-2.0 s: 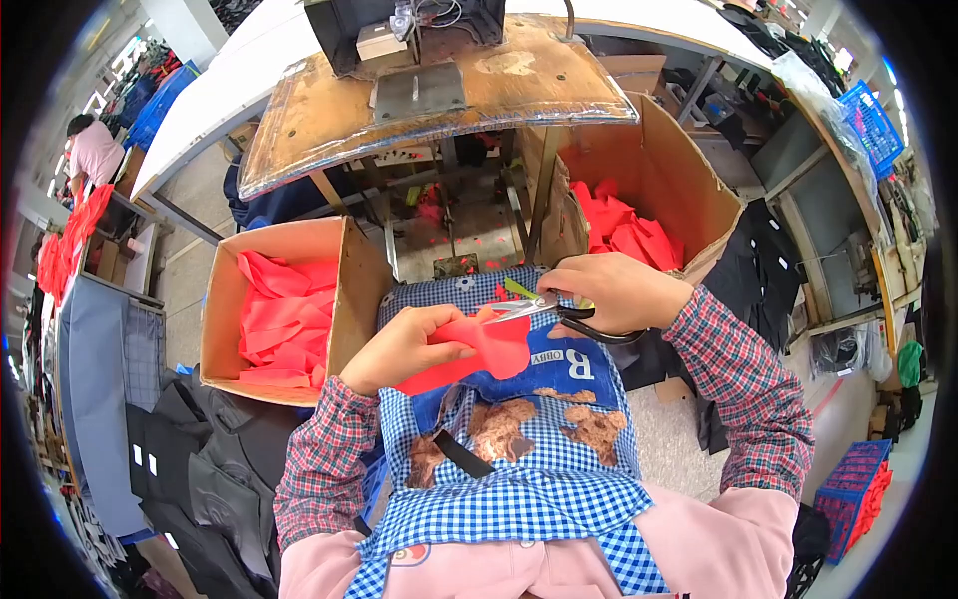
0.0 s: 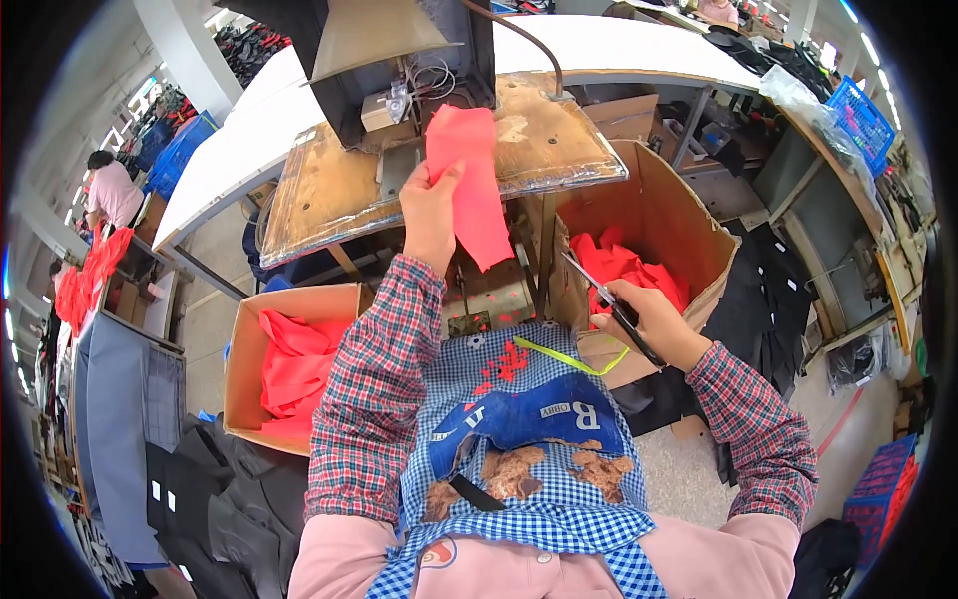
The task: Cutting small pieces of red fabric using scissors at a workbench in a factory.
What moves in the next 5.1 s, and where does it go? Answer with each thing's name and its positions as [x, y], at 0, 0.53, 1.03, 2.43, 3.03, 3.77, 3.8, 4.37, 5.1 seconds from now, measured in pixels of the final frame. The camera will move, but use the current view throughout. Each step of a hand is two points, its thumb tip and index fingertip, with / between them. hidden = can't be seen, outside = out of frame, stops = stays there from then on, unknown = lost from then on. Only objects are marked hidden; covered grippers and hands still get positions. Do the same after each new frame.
black-handled scissors with green ribbon: [614, 305] [605, 308] [607, 312] [603, 322] [587, 384] [548, 375] [550, 373] [538, 355] [526, 333]
red fabric piece: [469, 180] [458, 163] [457, 159] [453, 171] [634, 257] hidden hidden hidden hidden
red fabric piece: hidden hidden hidden hidden hidden [332, 367] [351, 360] [316, 313] [478, 397]
left hand: [461, 163]/[462, 155] [438, 140]/[434, 135] [437, 136]/[434, 131] [433, 144]/[433, 138] [535, 206]/[551, 201] [348, 373]/[339, 373] [349, 373]/[341, 374] [318, 303]/[309, 295] [457, 367]/[487, 369]
right hand: [595, 324]/[605, 299] [591, 332]/[600, 302] [592, 334]/[602, 303] [590, 347]/[597, 315] [570, 407]/[566, 369] [542, 398]/[540, 356] [544, 399]/[542, 356] [522, 379]/[523, 343] [499, 358]/[496, 329]

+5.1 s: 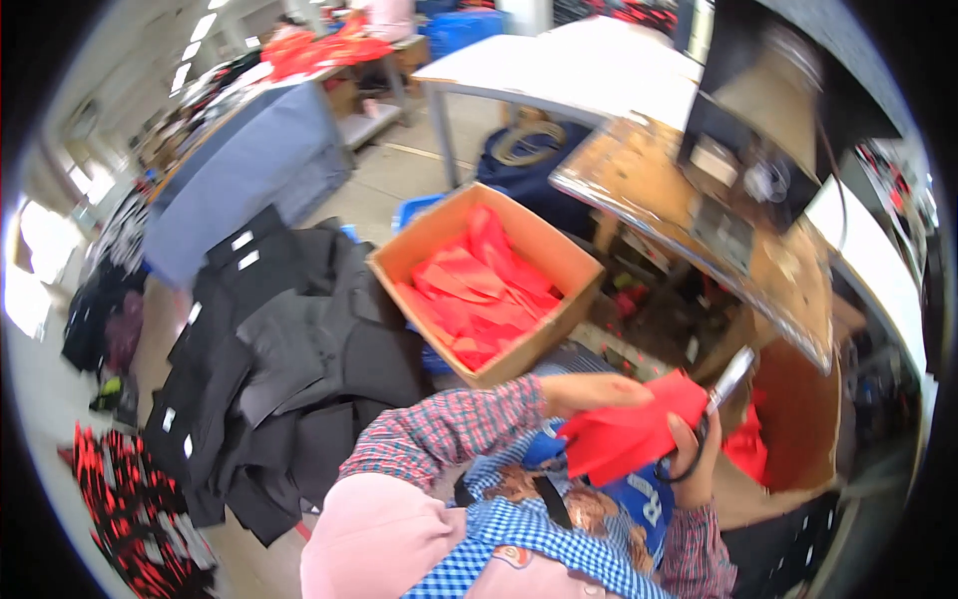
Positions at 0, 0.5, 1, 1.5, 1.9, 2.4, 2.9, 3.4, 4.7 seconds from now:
black-handled scissors with green ribbon: [707, 413] [694, 419] [700, 440] [698, 452] [693, 455] [696, 455] [706, 454] [764, 428] [764, 443]
red fabric piece: [635, 428] [624, 419] [630, 419] [634, 428] [634, 432] [639, 426] [640, 416] [717, 324] [732, 249]
left hand: [647, 396]/[654, 413] [634, 408]/[636, 403] [623, 424]/[623, 410] [624, 431]/[625, 411] [625, 428]/[623, 414] [627, 423]/[624, 411] [633, 413]/[633, 401] [726, 317]/[718, 306] [737, 216]/[726, 206]
right hand: [678, 414]/[688, 392] [665, 426]/[678, 402] [683, 463]/[702, 424] [681, 469]/[692, 438] [675, 470]/[685, 443] [684, 468]/[689, 453] [693, 470]/[704, 454] [750, 430]/[752, 419] [755, 441]/[754, 433]

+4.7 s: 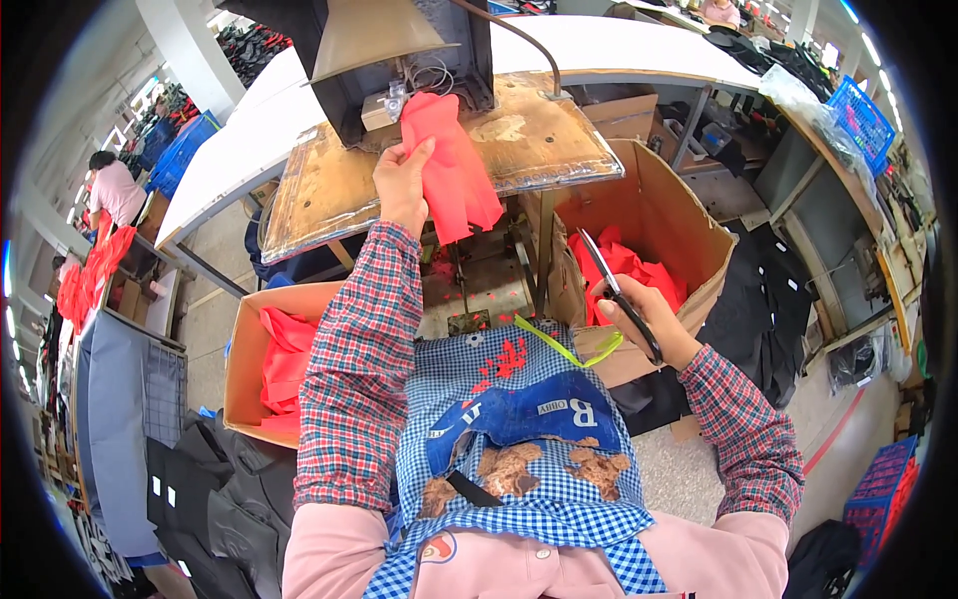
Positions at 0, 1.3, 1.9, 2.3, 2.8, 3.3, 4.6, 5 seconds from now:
black-handled scissors with green ribbon: [617, 295] [567, 373] [553, 381] [542, 376] [533, 379] [549, 387] [547, 362] [551, 373]
red fabric piece: hidden hidden [346, 352] [332, 336] [336, 331] [335, 312] [458, 401] [467, 405]
left hand: [428, 139]/[416, 140] [332, 341]/[328, 333] [331, 358]/[331, 359] [322, 336]/[320, 335] [337, 356]/[330, 344] [363, 308]/[346, 312] [447, 405]/[469, 379] [451, 410]/[473, 375]
right hand: [603, 303]/[599, 295] [554, 395]/[552, 361] [544, 404]/[544, 365] [532, 396]/[531, 361] [514, 399]/[517, 366] [532, 404]/[537, 375] [540, 392]/[530, 349] [540, 402]/[541, 368]

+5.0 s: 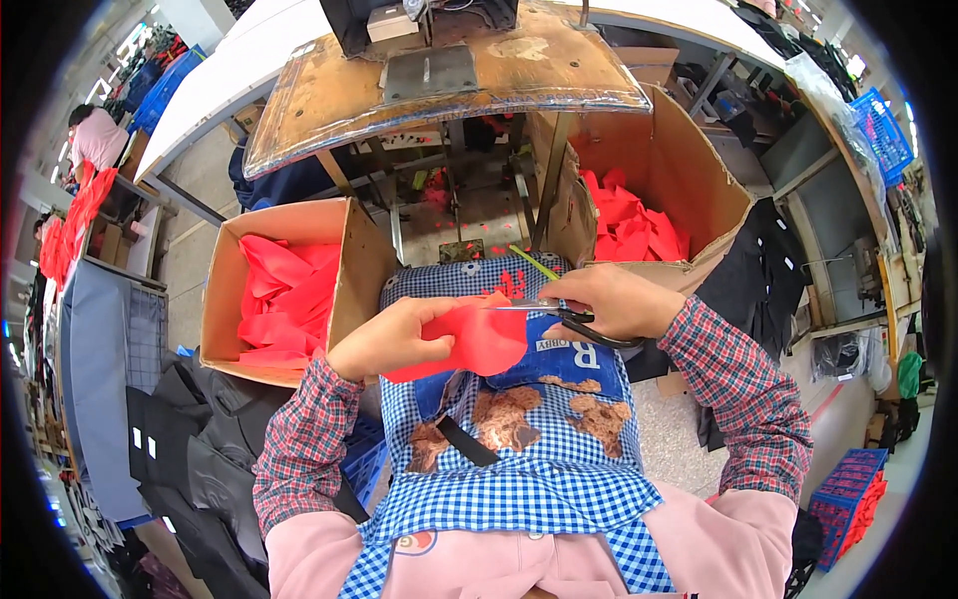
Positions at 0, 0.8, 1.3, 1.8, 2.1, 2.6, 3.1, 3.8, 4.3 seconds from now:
black-handled scissors with green ribbon: [563, 308] [573, 311] [583, 248] [635, 238] [640, 239] [639, 242] [637, 245] [628, 249] [596, 298]
red fabric piece: [467, 338] [471, 335] [477, 280] [506, 95] [491, 59] [478, 52] [475, 51] [476, 62] [671, 165]
left hand: [449, 343]/[475, 305] [460, 346]/[472, 319] [470, 292]/[470, 275] [499, 79]/[498, 62] [485, 44]/[478, 34] [466, 39]/[458, 29] [464, 34]/[458, 22] [463, 45]/[457, 33] [624, 137]/[624, 108]
right hand: [550, 339]/[550, 302] [564, 335]/[568, 311] [573, 279]/[573, 264] [623, 248]/[615, 249] [627, 248]/[622, 252] [626, 252]/[622, 252] [622, 254]/[619, 257] [618, 261]/[614, 259] [578, 330]/[579, 296]

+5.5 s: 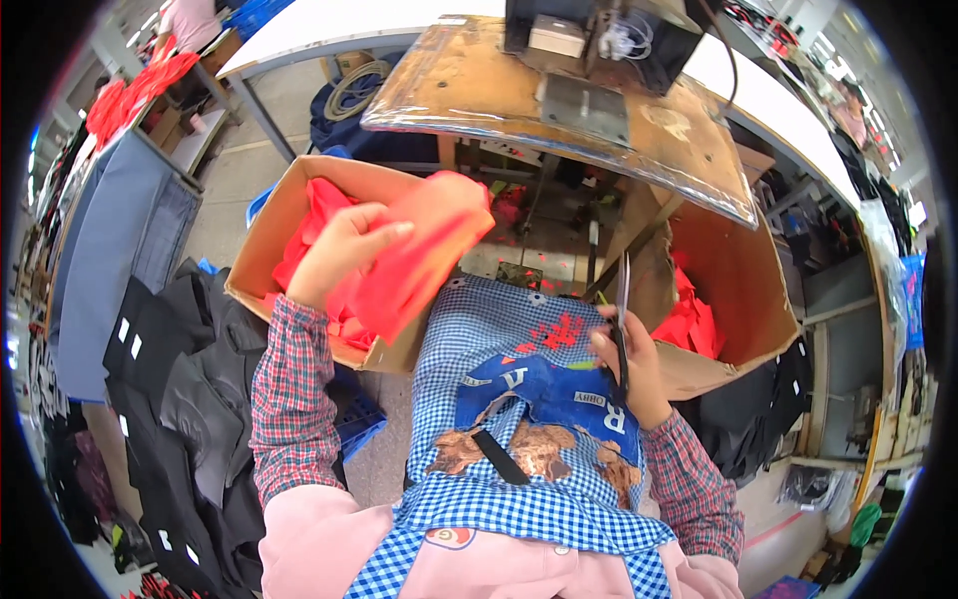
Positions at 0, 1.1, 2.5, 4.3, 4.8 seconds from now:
black-handled scissors with green ribbon: [620, 326] [647, 358] [643, 381] [725, 331] [717, 331]
red fabric piece: [422, 250] [539, 365] [546, 379] [629, 120] [639, 116]
left hand: [407, 228]/[401, 236] [542, 353]/[550, 345] [541, 374]/[556, 362] [609, 92]/[609, 79] [620, 85]/[622, 74]
right hand: [594, 339]/[599, 312] [632, 376]/[640, 326] [632, 401]/[639, 378] [723, 329]/[701, 320] [712, 332]/[695, 322]

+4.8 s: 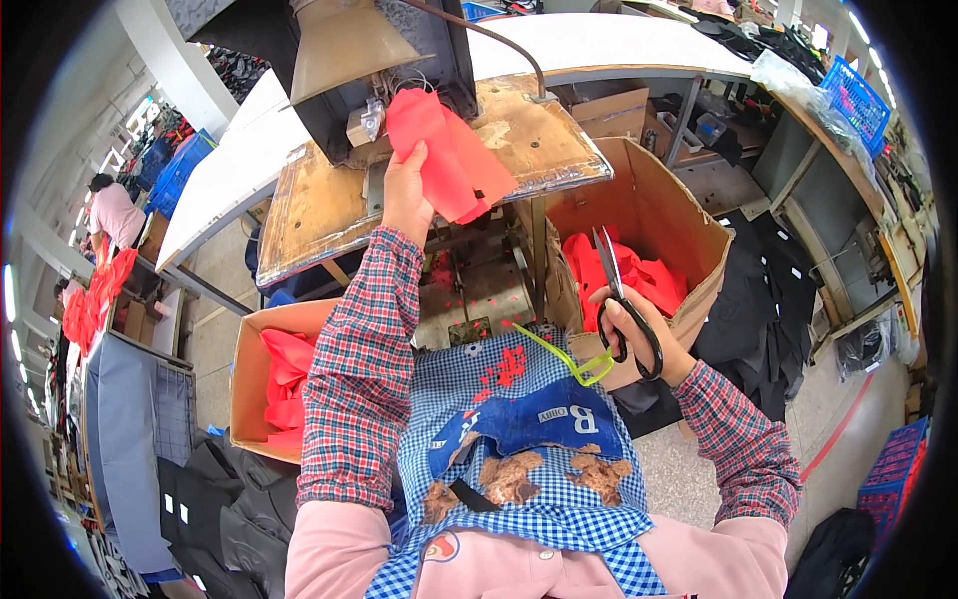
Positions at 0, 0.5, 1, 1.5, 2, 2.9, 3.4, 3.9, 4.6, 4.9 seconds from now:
black-handled scissors with green ribbon: [618, 298] [601, 338] [554, 368] [540, 374] [513, 361] [506, 413] [532, 336] [553, 353] [561, 374] [559, 371]
red fabric piece: [448, 156] [596, 287] hidden hidden hidden hidden hidden hidden hidden hidden
red fabric piece: hidden hidden hidden [353, 372] [353, 354] [459, 380] [493, 397] [475, 402] [490, 412] [490, 407]
left hand: [421, 140]/[422, 127] [549, 286]/[559, 275] [315, 381]/[310, 379] [352, 369]/[344, 375] [314, 338]/[324, 326] [438, 367]/[444, 362] [494, 404]/[498, 382] [481, 413]/[484, 396] [479, 428]/[478, 412] [481, 424]/[477, 412]
right hand: [609, 303]/[594, 301] [588, 354]/[575, 340] [542, 377]/[537, 367] [529, 382]/[523, 375] [492, 378]/[491, 353] [496, 429]/[480, 393] [506, 352]/[507, 329] [554, 379]/[544, 334] [563, 398]/[560, 369] [562, 399]/[554, 361]

